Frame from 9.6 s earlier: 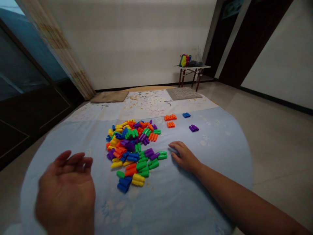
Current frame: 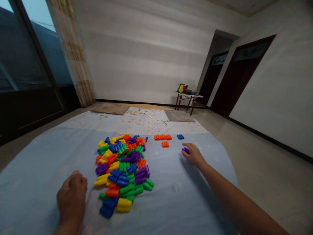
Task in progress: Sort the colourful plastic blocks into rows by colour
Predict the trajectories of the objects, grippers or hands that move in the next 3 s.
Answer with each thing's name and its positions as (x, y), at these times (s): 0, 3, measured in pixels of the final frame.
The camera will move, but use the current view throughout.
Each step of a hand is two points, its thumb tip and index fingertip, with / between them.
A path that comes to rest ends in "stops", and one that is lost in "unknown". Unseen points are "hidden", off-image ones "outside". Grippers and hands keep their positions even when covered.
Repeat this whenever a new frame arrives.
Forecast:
right hand: (182, 152)/(181, 145) (134, 178)/(133, 167)

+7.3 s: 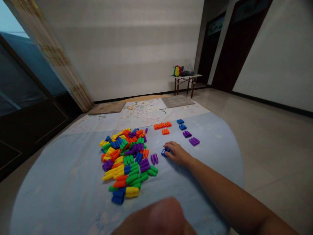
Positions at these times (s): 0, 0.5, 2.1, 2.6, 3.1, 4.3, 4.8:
blue plastic block: (165, 151) (167, 151) (179, 121) (183, 120) stops
purple two-peg block: (154, 159) (154, 159) (154, 159) (154, 159) (154, 159) (169, 142) (200, 137)
right hand: (166, 153)/(163, 147) (165, 154)/(166, 145) (180, 125)/(177, 120) (181, 124)/(180, 120) (181, 127)/(181, 123) (172, 147)/(168, 141) (198, 136)/(197, 138)

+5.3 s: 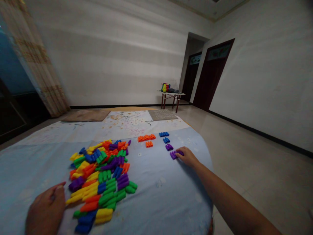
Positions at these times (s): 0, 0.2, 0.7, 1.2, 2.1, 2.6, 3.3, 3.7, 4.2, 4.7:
purple plastic block: (123, 180) (123, 180) (124, 178) (137, 167) (168, 155) stops
green two-peg block: (131, 187) (131, 187) (131, 187) (131, 187) (131, 187) (131, 187) (134, 186) (144, 170) (142, 162) (141, 165)
right hand: (177, 154)/(176, 152) (174, 152)/(172, 148) (126, 178)/(122, 175) (138, 169)/(139, 167) (169, 158)/(166, 155) (171, 158)/(166, 155) (134, 197)/(131, 183) (147, 172)/(141, 164) (142, 168)/(139, 158) (146, 165)/(144, 157)

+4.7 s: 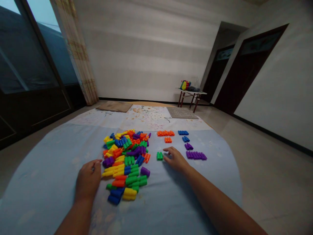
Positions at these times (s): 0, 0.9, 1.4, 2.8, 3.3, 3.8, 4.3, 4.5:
green plastic block: (132, 180) (132, 180) (131, 181) (166, 156) (164, 158) stops
left hand: (99, 162)/(102, 161) (99, 163)/(102, 161) (99, 163)/(102, 161) (99, 162)/(102, 161) (99, 163)/(103, 161) (99, 163)/(102, 161) (111, 163)/(112, 158) (125, 170)/(125, 159)
right hand: (165, 158)/(163, 151) (162, 160)/(160, 152) (134, 186)/(131, 180) (165, 162)/(161, 151) (160, 164)/(157, 156) (136, 178)/(133, 165) (133, 174)/(127, 161) (133, 172)/(127, 159)

